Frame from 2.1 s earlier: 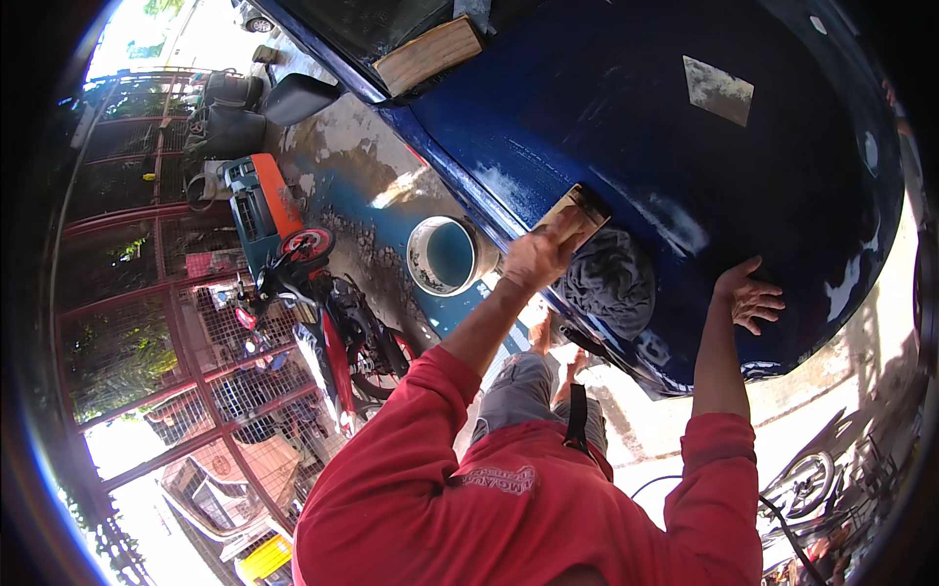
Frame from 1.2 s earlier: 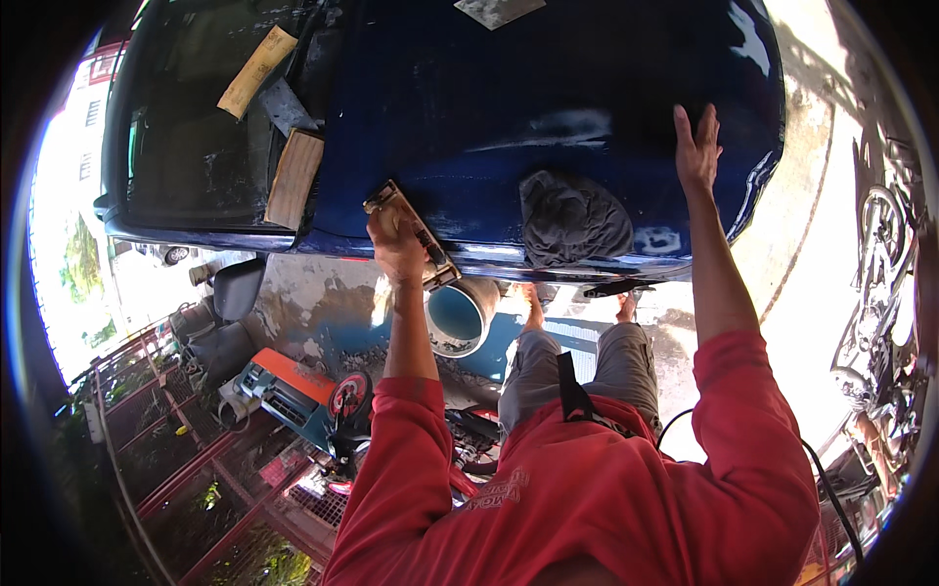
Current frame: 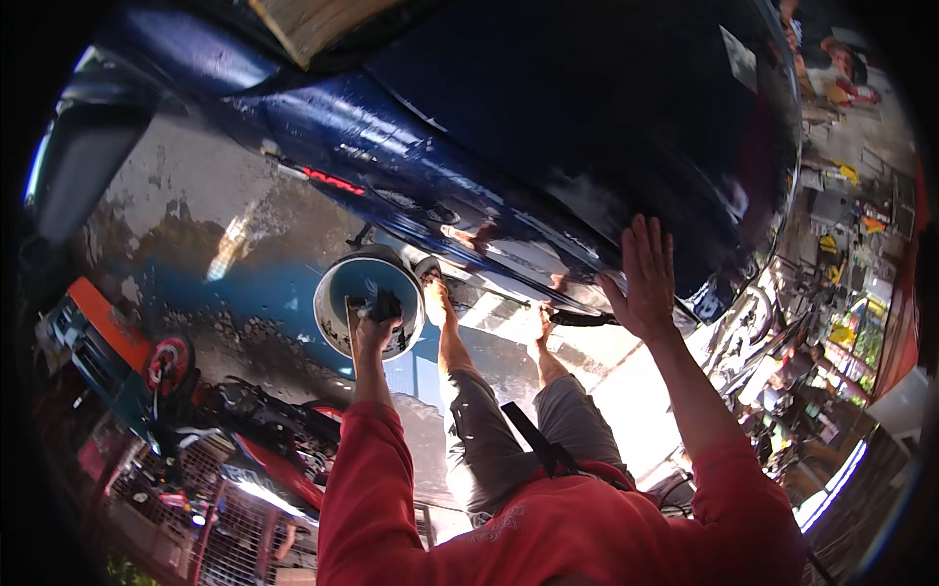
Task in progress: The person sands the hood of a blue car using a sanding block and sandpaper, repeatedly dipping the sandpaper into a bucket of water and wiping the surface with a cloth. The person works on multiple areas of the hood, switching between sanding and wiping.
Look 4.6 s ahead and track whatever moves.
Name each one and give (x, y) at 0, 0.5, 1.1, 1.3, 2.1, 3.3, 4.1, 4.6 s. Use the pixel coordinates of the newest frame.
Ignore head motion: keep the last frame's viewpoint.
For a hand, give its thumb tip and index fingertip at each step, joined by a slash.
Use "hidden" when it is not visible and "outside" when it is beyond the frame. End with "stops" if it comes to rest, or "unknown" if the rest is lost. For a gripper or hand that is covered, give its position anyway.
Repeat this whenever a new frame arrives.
wooden sanding block with sandpaper: (373, 315) (373, 324) (376, 343) (530, 363) (544, 157) (563, 113) (663, 67) (669, 137)
dark grey cloth: (386, 305) (384, 319) (379, 349) (499, 385) (716, 218) (733, 199) (748, 193) (754, 193)
left hand: (400, 319)/(381, 308) (411, 291)/(401, 290) (393, 404)/(379, 392) (506, 479)/(501, 456) (553, 134)/(551, 89) (590, 84)/(555, 70) (683, 52)/(656, 36) (684, 92)/(670, 69)
right hand: (596, 273)/(626, 223) (612, 277)/(679, 223) (553, 299)/(608, 231) (596, 317)/(536, 279) (719, 209)/(749, 199) (738, 183)/(755, 176) (749, 187)/(762, 185) (749, 188)/(761, 185)

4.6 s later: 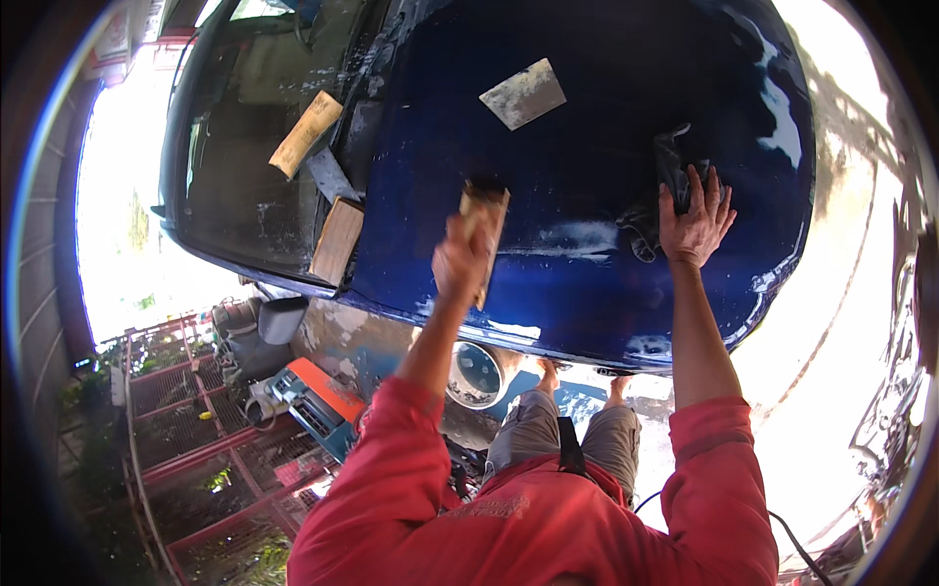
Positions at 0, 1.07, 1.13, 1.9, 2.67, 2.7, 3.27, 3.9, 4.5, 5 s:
wooden sanding block with sandpaper: (480, 239) (460, 219) (452, 201) (461, 194) (466, 185) (463, 182) (437, 176) (461, 251) (448, 174) (455, 230)
dark grey cloth: (668, 190) (695, 206) (700, 211) (695, 211) (695, 211) (695, 211) (709, 203) (704, 201) (734, 205) (724, 206)
left hand: (467, 203)/(453, 196) (463, 211)/(447, 205) (457, 192)/(437, 189) (464, 172)/(448, 175) (469, 175)/(453, 178) (471, 179)/(455, 181) (440, 160)/(426, 165) (455, 223)/(438, 225) (450, 154)/(440, 160) (460, 217)/(447, 208)
right hand: (664, 187)/(692, 166) (699, 200)/(730, 183) (703, 193)/(732, 179) (603, 225)/(646, 187) (609, 228)/(648, 183) (633, 218)/(681, 183) (722, 181)/(769, 196) (714, 182)/(760, 196) (721, 168)/(760, 179) (725, 178)/(769, 193)

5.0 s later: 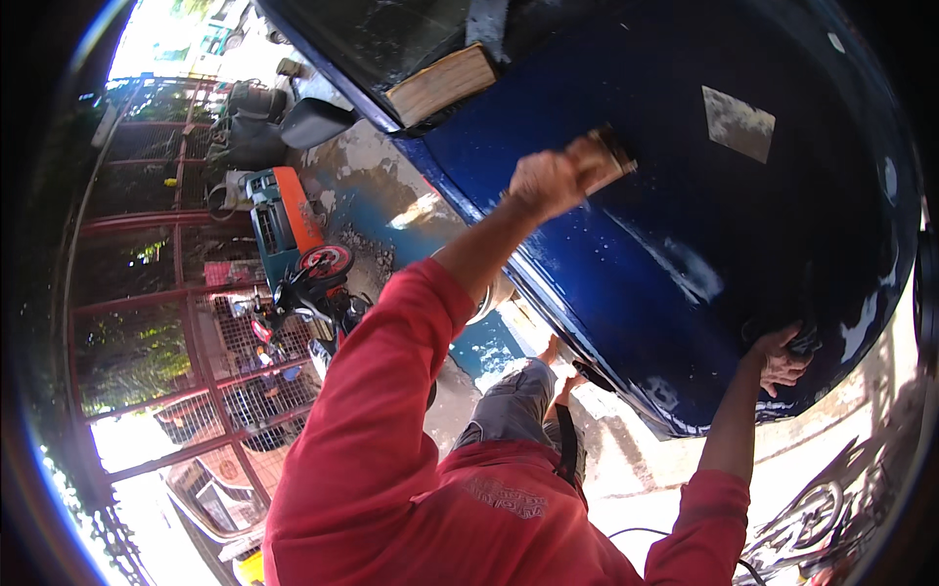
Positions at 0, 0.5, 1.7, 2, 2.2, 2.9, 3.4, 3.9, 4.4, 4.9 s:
wooden sanding block with sandpaper: (587, 167) (583, 160) (582, 99) (599, 149) (609, 99) (590, 203) (568, 198) (597, 206) (570, 204) (564, 222)
left hand: (605, 161)/(594, 141) (600, 138)/(595, 120) (604, 82)/(580, 88) (617, 129)/(590, 119) (632, 84)/(621, 70) (611, 169)/(596, 152) (588, 169)/(564, 160) (613, 181)/(588, 171) (594, 179)/(566, 170) (582, 185)/(559, 182)

